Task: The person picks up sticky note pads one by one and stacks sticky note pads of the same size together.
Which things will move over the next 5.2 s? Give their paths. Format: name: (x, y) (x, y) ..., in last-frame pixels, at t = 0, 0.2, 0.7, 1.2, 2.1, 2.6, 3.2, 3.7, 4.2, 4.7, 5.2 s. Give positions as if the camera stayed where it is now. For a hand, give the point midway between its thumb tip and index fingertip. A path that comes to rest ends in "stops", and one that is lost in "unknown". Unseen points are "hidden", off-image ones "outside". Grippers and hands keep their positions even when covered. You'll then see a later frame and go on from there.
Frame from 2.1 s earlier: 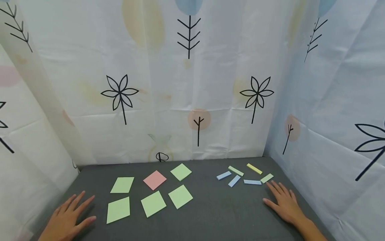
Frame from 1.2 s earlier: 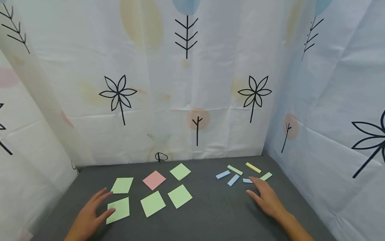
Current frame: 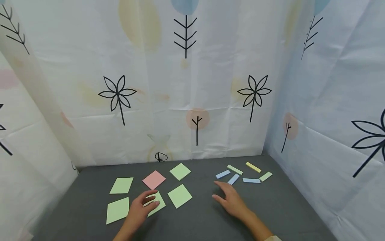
green square sticky note pad: (180, 196) (180, 196) (180, 196) (182, 195) (189, 191) stops
left hand: (157, 197) (162, 196) (168, 196) (174, 196) (183, 193) (182, 195) stops
right hand: (213, 190) (206, 192) (194, 194) (189, 196) (194, 197) (191, 197) stops

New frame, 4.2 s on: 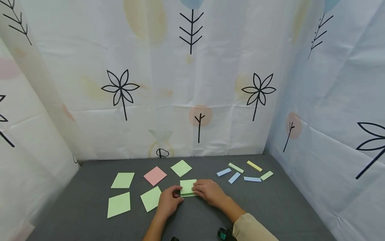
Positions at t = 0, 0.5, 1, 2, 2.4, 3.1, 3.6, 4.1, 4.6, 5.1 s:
left hand: (181, 195) (182, 194) (181, 194) (182, 191) (181, 182) (179, 173) (180, 177) (178, 178) stops

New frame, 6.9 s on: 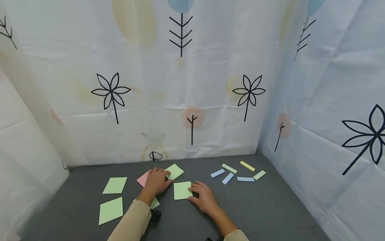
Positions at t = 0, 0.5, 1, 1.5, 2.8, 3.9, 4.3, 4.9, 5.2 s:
green square sticky note pad: (173, 172) (173, 172) (174, 172) (173, 173) (172, 173) (181, 189) stops
left hand: (170, 178) (170, 178) (169, 177) (165, 175) (163, 170) (172, 185) stops

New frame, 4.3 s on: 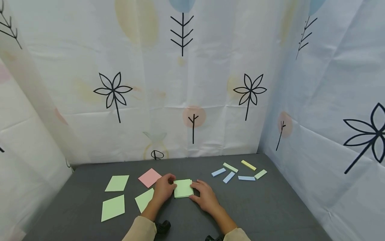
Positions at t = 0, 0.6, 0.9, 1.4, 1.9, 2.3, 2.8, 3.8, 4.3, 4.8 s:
left hand: (175, 183) (176, 184) (176, 184) (172, 184) (158, 183) (150, 180) (150, 183) (150, 183) (143, 181) (142, 182)

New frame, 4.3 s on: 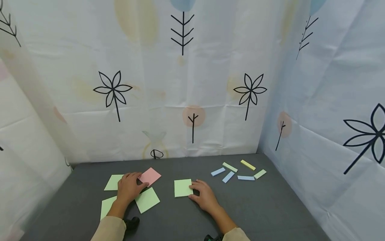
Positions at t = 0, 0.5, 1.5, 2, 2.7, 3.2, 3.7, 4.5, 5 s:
pink square sticky note pad: (150, 177) (149, 177) (152, 175) (165, 182) (174, 187) (180, 188) (184, 187) stops
left hand: (142, 180) (141, 181) (142, 173) (156, 178) (164, 182) (171, 181) (174, 182) stops

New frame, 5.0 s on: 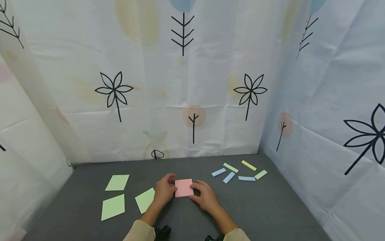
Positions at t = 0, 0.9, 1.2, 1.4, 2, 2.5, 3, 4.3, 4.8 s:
green square sticky note pad: (146, 200) (146, 200) (146, 200) (149, 200) (152, 193) (156, 184) stops
left hand: (174, 183) (157, 193) (152, 202) (151, 206) (152, 201) (156, 192) (156, 190) (146, 189) (147, 186)

